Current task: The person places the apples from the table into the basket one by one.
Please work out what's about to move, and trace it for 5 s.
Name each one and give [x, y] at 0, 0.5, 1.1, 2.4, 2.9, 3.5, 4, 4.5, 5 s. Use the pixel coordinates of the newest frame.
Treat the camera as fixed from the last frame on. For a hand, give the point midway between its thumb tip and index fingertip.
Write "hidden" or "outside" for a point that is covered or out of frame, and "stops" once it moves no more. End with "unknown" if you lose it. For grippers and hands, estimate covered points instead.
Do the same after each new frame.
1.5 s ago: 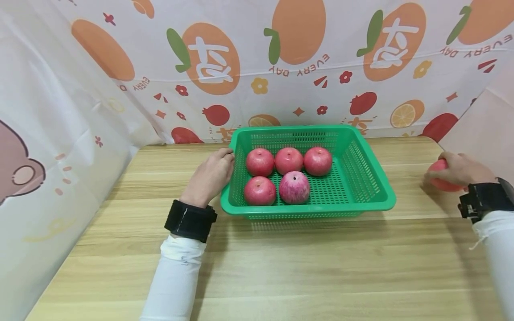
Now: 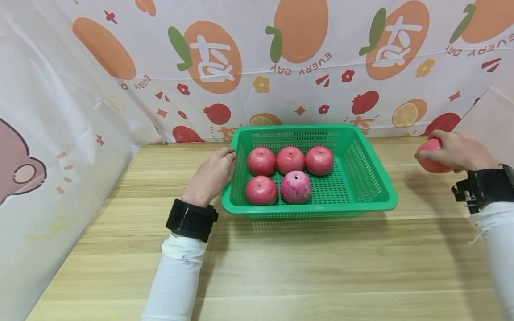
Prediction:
red apple: [435, 156] [432, 150] [424, 143] [400, 138] [392, 136] [380, 138] [368, 140] [360, 144] [356, 148]
right hand: [412, 147] [408, 142] [399, 133] [374, 131] [365, 129] [353, 130] [340, 133] [332, 139] [328, 145]

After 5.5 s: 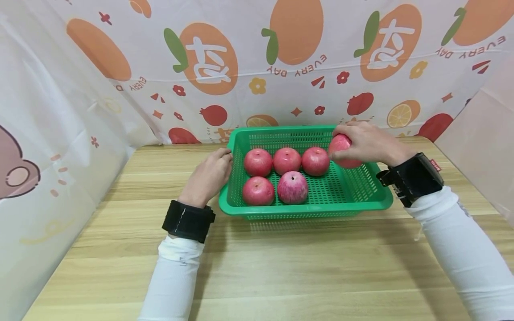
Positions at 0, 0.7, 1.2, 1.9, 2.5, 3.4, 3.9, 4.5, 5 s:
red apple: [346, 151] [341, 155] [338, 160] [334, 166] [333, 169] [331, 180] [332, 183] [331, 186] [329, 187]
right hand: [320, 148] [313, 154] [309, 160] [305, 164] [303, 170] [303, 184] [306, 187] stops

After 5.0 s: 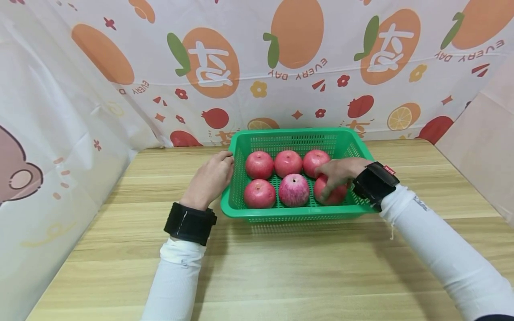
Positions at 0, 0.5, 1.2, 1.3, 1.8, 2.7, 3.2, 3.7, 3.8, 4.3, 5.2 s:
right hand: [306, 190] [305, 191] [307, 180] [308, 178] [316, 167] [330, 151] [343, 149] [352, 154] [352, 154] [356, 158] unknown

